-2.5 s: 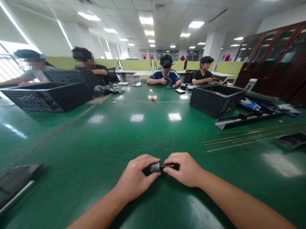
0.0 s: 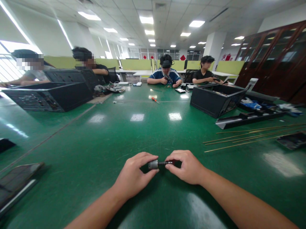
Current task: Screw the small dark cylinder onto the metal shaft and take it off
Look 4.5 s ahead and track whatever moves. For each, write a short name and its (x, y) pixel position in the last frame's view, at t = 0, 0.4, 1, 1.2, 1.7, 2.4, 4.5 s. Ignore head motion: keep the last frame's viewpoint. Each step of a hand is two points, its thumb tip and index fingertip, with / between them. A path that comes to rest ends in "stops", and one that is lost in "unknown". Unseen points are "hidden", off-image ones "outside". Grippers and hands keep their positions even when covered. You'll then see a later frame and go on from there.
metal shaft with gray cylindrical body: (155, 165) (154, 164) (153, 163) (153, 163) (152, 163) (151, 162) (52, 184)
small dark cylinder: (172, 163) (172, 162) (174, 160) (174, 159) (174, 158) (174, 157) (167, 172)
left hand: (157, 168)/(159, 161) (156, 168)/(158, 159) (155, 167)/(158, 158) (155, 167)/(157, 158) (154, 166)/(156, 157) (153, 165)/(156, 156) (176, 179)/(181, 173)
right hand: (167, 167)/(165, 166) (168, 166)/(165, 165) (169, 164)/(167, 163) (170, 164)/(167, 161) (171, 162)/(168, 161) (172, 162)/(169, 160) (169, 175)/(165, 184)

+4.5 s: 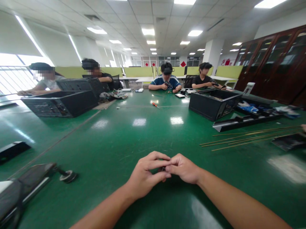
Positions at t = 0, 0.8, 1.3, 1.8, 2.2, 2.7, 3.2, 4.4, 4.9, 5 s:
metal shaft with gray cylindrical body: (67, 176) (67, 176) (67, 176) (86, 169) (152, 154) (151, 155) (151, 158) stops
small dark cylinder: (164, 169) hidden hidden hidden hidden (172, 162) (167, 162) stops
right hand: (165, 171)/(162, 180) (162, 188)/(154, 178) (162, 191)/(154, 179) (163, 191)/(155, 179) (162, 165)/(163, 150) (163, 170)/(160, 159) (163, 169)/(160, 162) (163, 166)/(161, 165) stops

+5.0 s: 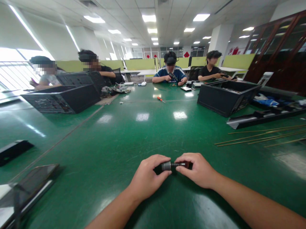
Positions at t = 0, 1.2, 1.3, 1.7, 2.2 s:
small dark cylinder: (181, 165) (185, 162) (185, 162) (187, 161) (188, 160)
right hand: (178, 169)/(174, 167) (180, 167)/(177, 165) (181, 166)/(177, 165) (181, 165)/(178, 163) (182, 165)/(179, 162)

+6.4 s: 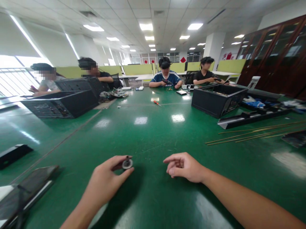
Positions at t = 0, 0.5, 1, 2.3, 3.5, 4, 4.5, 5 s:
metal shaft with gray cylindrical body: (127, 163) (159, 161) (159, 164) (160, 164) (159, 163) (158, 162) stops
left hand: (133, 168)/(131, 161) (160, 169)/(165, 157) (163, 172)/(167, 162) (164, 171)/(168, 161) (162, 169)/(166, 160) (160, 167)/(165, 159) (160, 166)/(163, 158) (159, 166)/(163, 157)
right hand: (169, 175)/(164, 164) (169, 172)/(167, 160) (170, 171)/(166, 168) (170, 168)/(169, 167) (170, 167)/(169, 167) (171, 166)/(170, 165) (172, 164)/(170, 164) (173, 162)/(171, 162)

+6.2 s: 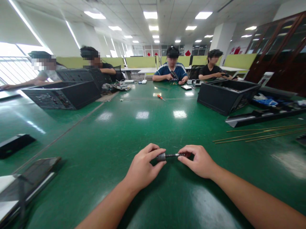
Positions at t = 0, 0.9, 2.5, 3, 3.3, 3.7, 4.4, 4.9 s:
metal shaft with gray cylindrical body: (163, 156) (82, 161) (66, 184) (66, 184) (127, 165) (156, 156) (164, 158) (165, 161)
small dark cylinder: (185, 155) (182, 159) hidden hidden hidden hidden (178, 155) (177, 159)
left hand: (163, 161)/(167, 152) (88, 163)/(84, 162) unknown
right hand: (179, 158)/(178, 157) (176, 163)/(175, 162) (177, 180)/(167, 173) (178, 183)/(167, 174) (177, 181)/(168, 174) (176, 165)/(173, 149) (171, 163)/(169, 156) (171, 164)/(168, 162)

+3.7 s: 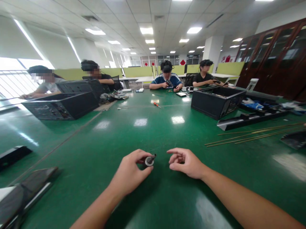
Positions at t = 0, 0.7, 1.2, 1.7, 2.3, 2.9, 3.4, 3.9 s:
metal shaft with gray cylindrical body: (150, 161) (158, 164) (159, 166) (159, 167) (159, 167) stops
left hand: (151, 166)/(152, 160) (158, 166)/(163, 158) (160, 170)/(163, 162) stops
right hand: (169, 169)/(166, 155) (164, 167)/(163, 161) (165, 169)/(162, 167) (165, 170)/(163, 169) (165, 171)/(163, 169) (165, 168)/(163, 169) stops

